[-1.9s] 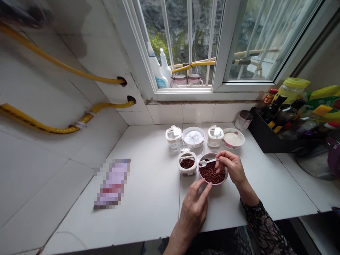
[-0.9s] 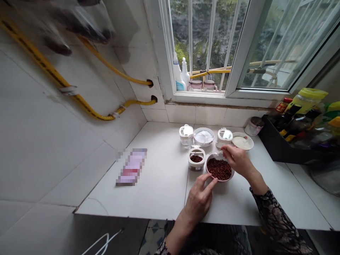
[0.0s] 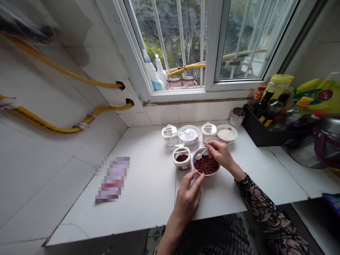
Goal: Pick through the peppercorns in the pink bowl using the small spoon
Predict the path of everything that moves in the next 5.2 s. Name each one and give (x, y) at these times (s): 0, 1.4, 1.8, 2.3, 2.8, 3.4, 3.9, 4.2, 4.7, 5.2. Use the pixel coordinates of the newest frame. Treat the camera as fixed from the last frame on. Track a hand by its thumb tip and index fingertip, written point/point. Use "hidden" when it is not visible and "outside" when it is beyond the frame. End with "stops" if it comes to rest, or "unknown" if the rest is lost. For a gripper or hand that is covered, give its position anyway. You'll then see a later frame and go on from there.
small white plastic spoon: (202, 153) (201, 150) (191, 153) (203, 159) (204, 154) (195, 152) (202, 159) (203, 158) (200, 152) (193, 153)
right hand: (206, 146)/(205, 149) (208, 142)/(207, 145) (204, 151)/(200, 153) (209, 153)/(206, 155) (212, 148)/(210, 148) (207, 151)/(203, 152) (209, 153)/(206, 155) (211, 151)/(208, 152) (208, 147)/(206, 147) (205, 152)/(200, 153)

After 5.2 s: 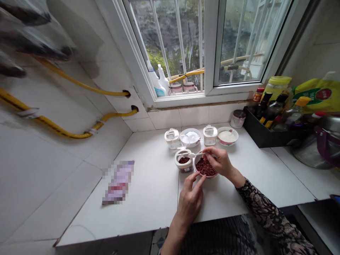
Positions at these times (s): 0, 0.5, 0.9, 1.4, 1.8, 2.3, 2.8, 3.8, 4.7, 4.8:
small white plastic spoon: (194, 154) (203, 162) (204, 160) (204, 161) (204, 164) (207, 161) (207, 161) (206, 163) (201, 157) (195, 154)
right hand: (206, 153)/(201, 155) (208, 156)/(205, 159) (211, 154)/(208, 155) (211, 154)/(208, 155) (210, 157)/(207, 159) (212, 155)/(209, 156) (212, 155)/(209, 157) (210, 156)/(208, 158) (209, 150)/(207, 151) (205, 150)/(203, 150)

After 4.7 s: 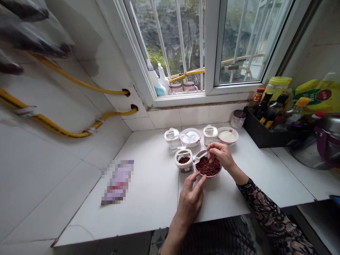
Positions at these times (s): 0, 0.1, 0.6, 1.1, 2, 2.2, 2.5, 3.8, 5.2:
small white plastic spoon: (201, 157) (195, 153) (204, 157) (204, 160) (194, 155) (205, 158) (204, 161) (205, 157) (205, 160)
right hand: (209, 150)/(207, 151) (205, 149)/(203, 150) (210, 152)/(207, 155) (211, 154)/(207, 155) (205, 154)/(200, 155) (209, 153)/(206, 156) (209, 155)/(205, 158) (211, 152)/(208, 156) (212, 154)/(208, 156)

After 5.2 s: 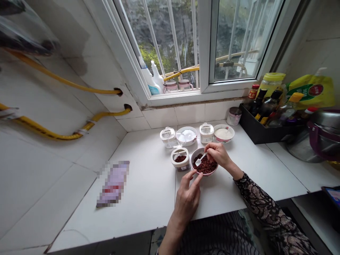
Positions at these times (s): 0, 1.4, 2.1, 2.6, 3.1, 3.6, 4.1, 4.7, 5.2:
small white plastic spoon: (202, 158) (186, 155) (205, 160) (203, 156) (186, 155) (204, 158) stops
right hand: (208, 152)/(205, 154) (195, 156)/(191, 158) (209, 152)/(206, 154) (210, 148)/(207, 148) (196, 156)/(191, 157) (208, 151)/(205, 156) (208, 154)/(205, 156) (208, 153)/(205, 155) (209, 151)/(206, 153)

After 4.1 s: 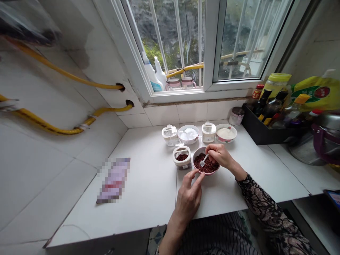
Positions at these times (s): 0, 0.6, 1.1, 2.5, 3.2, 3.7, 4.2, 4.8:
right hand: (210, 153)/(207, 155) (210, 153)/(206, 154) (211, 151)/(208, 152) (210, 151)/(207, 152) (210, 152)/(207, 154) (208, 154)/(205, 156) (212, 149)/(209, 150) (210, 147)/(208, 147)

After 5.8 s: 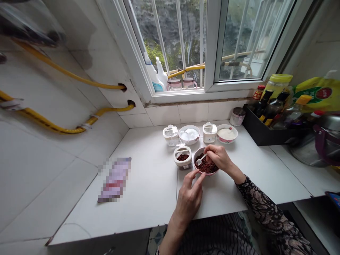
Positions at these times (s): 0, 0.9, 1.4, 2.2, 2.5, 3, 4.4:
small white plastic spoon: (202, 158) (205, 157) (206, 156) (191, 152) (204, 156) (203, 157) (203, 160)

